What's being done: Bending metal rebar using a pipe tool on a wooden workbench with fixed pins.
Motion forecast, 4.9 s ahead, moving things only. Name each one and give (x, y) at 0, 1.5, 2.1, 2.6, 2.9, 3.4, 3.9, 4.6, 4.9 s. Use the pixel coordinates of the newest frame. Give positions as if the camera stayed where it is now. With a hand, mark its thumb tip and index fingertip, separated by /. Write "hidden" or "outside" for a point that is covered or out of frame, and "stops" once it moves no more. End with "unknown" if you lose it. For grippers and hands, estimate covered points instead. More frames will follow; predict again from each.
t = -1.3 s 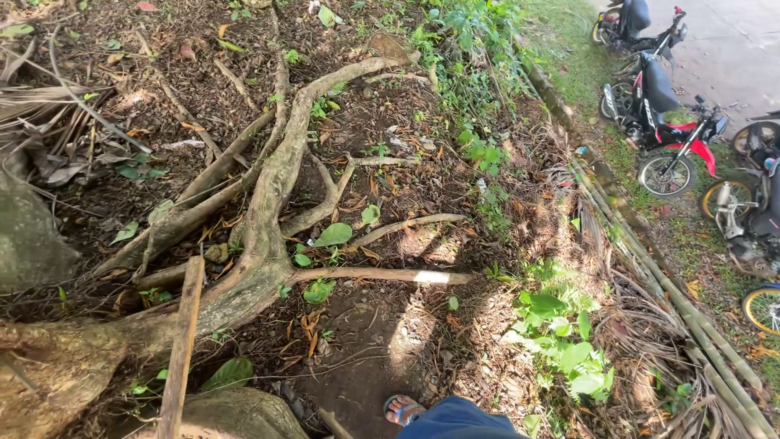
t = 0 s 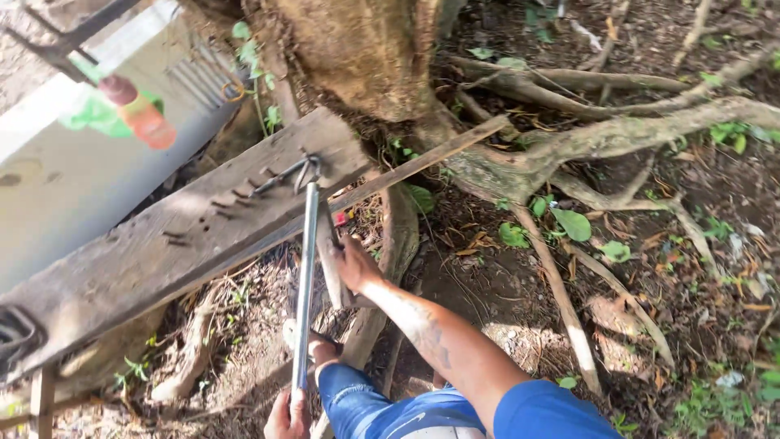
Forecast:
shiny metal pipe: (305, 299) (296, 284) (287, 280) (293, 279) (315, 260) (340, 242) (330, 265) (332, 277) (343, 304)
left hand: (299, 396)/(292, 390) (283, 376)/(280, 373) (260, 366)/(260, 368) (270, 359)/(262, 368) (297, 353)/(290, 349) (346, 351)/(346, 345) (346, 368)/(336, 354) (356, 369)/(348, 364) (360, 397)/(347, 397)
right hand: (331, 249)/(338, 251) (334, 245)/(340, 244) (345, 232)/(350, 226) unknown

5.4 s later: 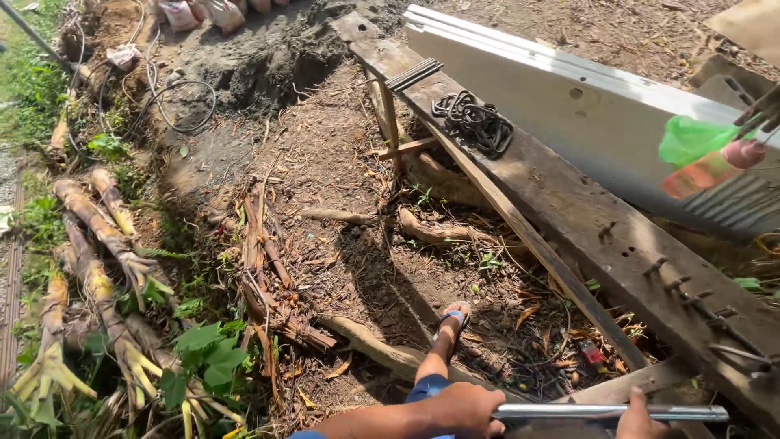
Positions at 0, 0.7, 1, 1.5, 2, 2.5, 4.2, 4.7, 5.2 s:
shiny metal pipe: (607, 412) (618, 398) (617, 394) (623, 406) (621, 404) (624, 404) hidden (603, 394) (631, 399)
left hand: (501, 431)/(494, 411) (442, 328)/(447, 337) (428, 317)/(430, 326) (410, 350)/(407, 354) (426, 341)/(421, 350) (428, 343)/(425, 355) (553, 410)/(545, 406) (553, 400)/(547, 388) (549, 395)/(542, 381)
right hand: (637, 385)/(653, 418) (646, 386)/(671, 421) (643, 385)/(667, 416) (654, 392)/(655, 412) (654, 393)/(672, 421) (654, 391)/(670, 417) unknown

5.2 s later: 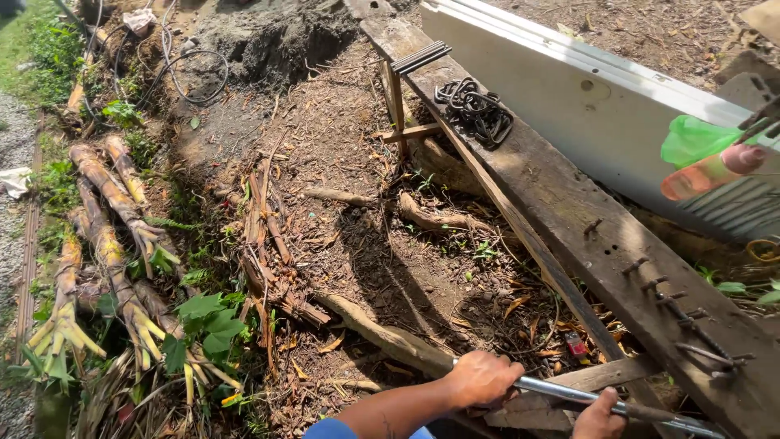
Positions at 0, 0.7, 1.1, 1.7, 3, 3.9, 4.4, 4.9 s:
left hand: (513, 390)/(509, 376) (498, 375)/(505, 372) (497, 379)/(509, 371) (503, 382)/(509, 372) stops

